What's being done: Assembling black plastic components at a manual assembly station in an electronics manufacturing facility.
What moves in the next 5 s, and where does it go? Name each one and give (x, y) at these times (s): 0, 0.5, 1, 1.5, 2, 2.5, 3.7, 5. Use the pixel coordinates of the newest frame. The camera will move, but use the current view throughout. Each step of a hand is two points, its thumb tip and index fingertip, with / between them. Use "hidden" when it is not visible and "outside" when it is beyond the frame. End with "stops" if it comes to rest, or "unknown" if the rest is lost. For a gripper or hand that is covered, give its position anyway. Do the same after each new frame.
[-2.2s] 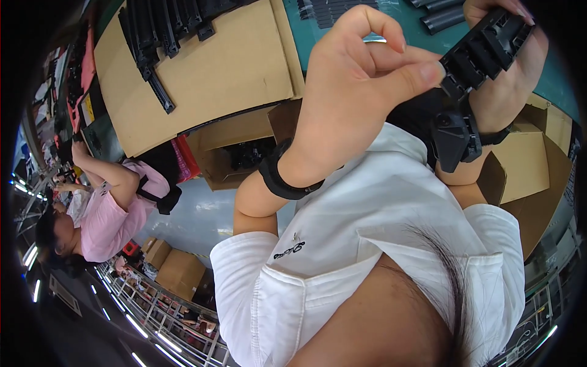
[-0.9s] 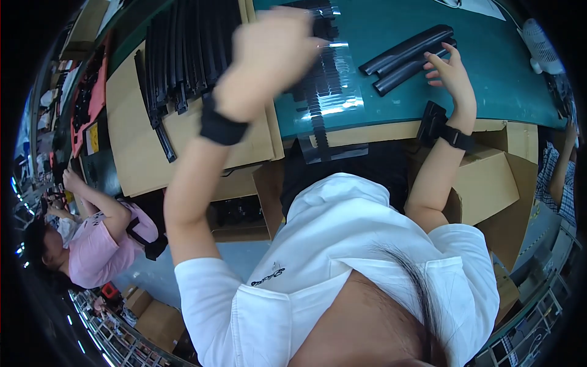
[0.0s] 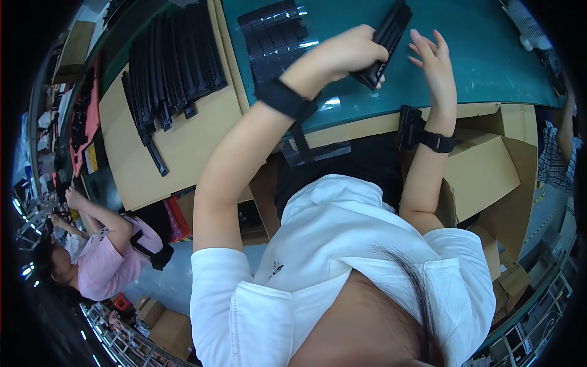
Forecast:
bunch of long black plastic parts: (386, 42) (323, 94) (328, 90) (327, 97) (310, 121) (312, 108) (354, 94) (341, 81)
left hand: (379, 59)/(371, 43) (347, 78)/(358, 78) (341, 109)/(341, 90) (347, 106)/(349, 101) (330, 91)/(357, 111) (364, 125)/(357, 130) (277, 111)/(286, 106) (274, 111)/(271, 107)
right hand: (410, 33)/(431, 30) (348, 28)/(338, 25) (369, 19)/(339, 22) (375, 14)/(342, 20) (313, 45)/(312, 41) (333, 38)/(327, 35) (386, 37)/(376, 45) (372, 15)/(366, 24)

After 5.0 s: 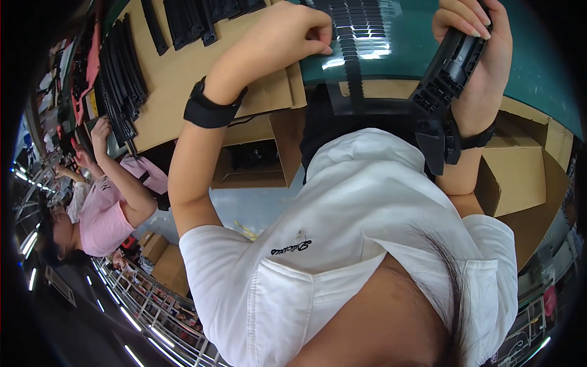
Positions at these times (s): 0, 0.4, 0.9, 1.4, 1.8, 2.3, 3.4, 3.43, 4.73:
bunch of long black plastic parts: (457, 55) (449, 39) (455, 47) (452, 48) (450, 45) (451, 48) (434, 43) (434, 43) (466, 44)
left hand: (320, 52)/(317, 47) (398, 90)/(379, 78) (407, 92)/(383, 76) (403, 84)/(374, 69) (400, 70)/(372, 56) (409, 61)/(379, 49) (415, 74)/(376, 42) (415, 73)/(375, 42) (339, 44)/(338, 39)

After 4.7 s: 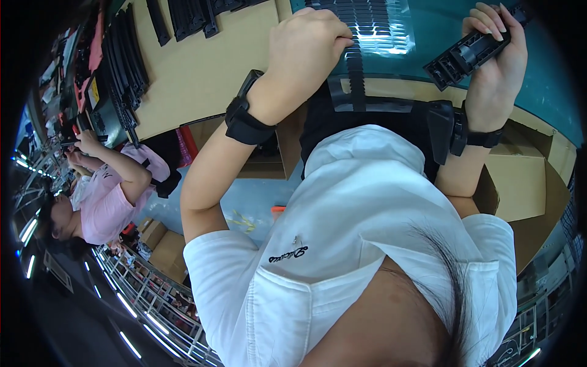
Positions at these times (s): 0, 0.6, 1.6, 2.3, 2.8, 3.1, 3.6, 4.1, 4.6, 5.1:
bunch of long black plastic parts: (476, 49) (467, 45) (467, 47) (459, 50) (474, 62) (477, 67) (488, 71) (478, 60) (468, 55) (454, 71)
left hand: (347, 39)/(346, 34) (345, 43)/(341, 39) (340, 36)/(336, 34) (414, 76)/(401, 67) (429, 93)/(414, 83) (432, 101)/(419, 92) (451, 108)/(436, 102) (463, 104)/(449, 103) (467, 96)/(438, 106) (429, 122)/(416, 114)
right hand: (500, 5)/(504, 27) outside/(497, 16) outside/(497, 9) unknown

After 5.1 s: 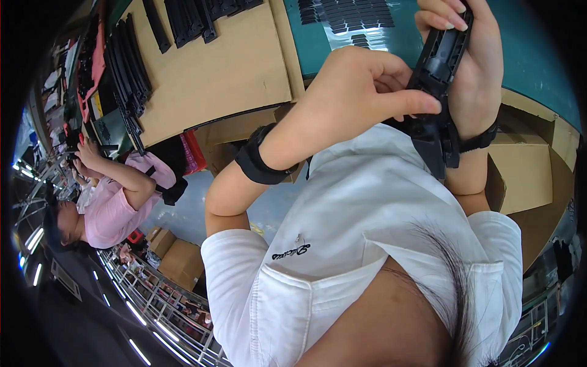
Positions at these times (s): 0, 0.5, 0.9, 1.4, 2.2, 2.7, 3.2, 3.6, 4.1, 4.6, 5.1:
bunch of long black plastic parts: (443, 53) (460, 43) (461, 40) (468, 41) (466, 40) (458, 50) (461, 49) (452, 38) (466, 33) (463, 29) (458, 28)
left hand: (423, 108)/(411, 102) (361, 42)/(357, 33) (353, 32)/(348, 33) (350, 34)/(346, 35) (403, 55)/(405, 38) (409, 69)/(406, 53) (405, 60)/(401, 44) (424, 57)/(417, 43) (443, 58)/(434, 47) (430, 53)/(420, 44) (430, 62)/(422, 57)
right hand: outside outside/(477, 5) outside unknown

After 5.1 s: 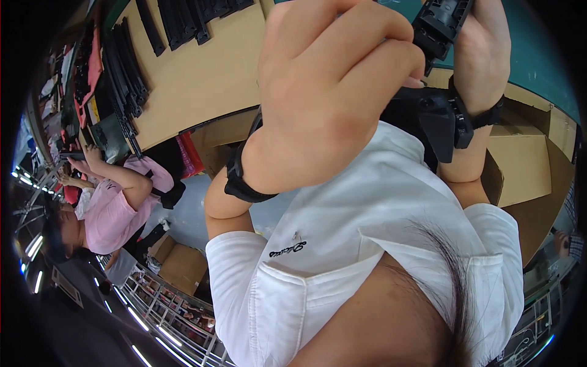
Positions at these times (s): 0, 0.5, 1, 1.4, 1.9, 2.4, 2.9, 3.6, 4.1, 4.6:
bunch of long black plastic parts: (445, 18) (462, 31) (455, 30) (459, 34) (450, 21) (439, 17) outside (162, 15) (171, 16) (171, 16)
left hand: (418, 51)/(410, 47) (441, 63)/(431, 62) (437, 60)/(430, 65) (439, 70)/(433, 76) (426, 76)/(427, 79) (435, 67)/(436, 91) (412, 88)/(400, 91) (162, 16)/(152, 18) (152, 36)/(144, 32) (150, 89)/(147, 83)

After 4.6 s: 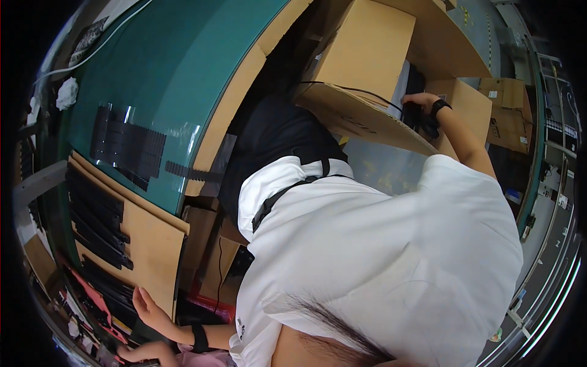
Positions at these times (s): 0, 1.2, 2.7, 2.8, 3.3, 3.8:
black plastic parts with white wrapping sheet: (410, 92) (412, 93) (416, 93) (417, 93) (422, 87) (434, 83)
left hand: (139, 287)/(136, 285) (143, 267)/(145, 261) unknown
right hand: (401, 103)/(404, 105) (407, 104)/(408, 108) (420, 89)/(414, 87) (420, 89)/(414, 87) (427, 85)/(421, 81) (444, 83)/(438, 81)

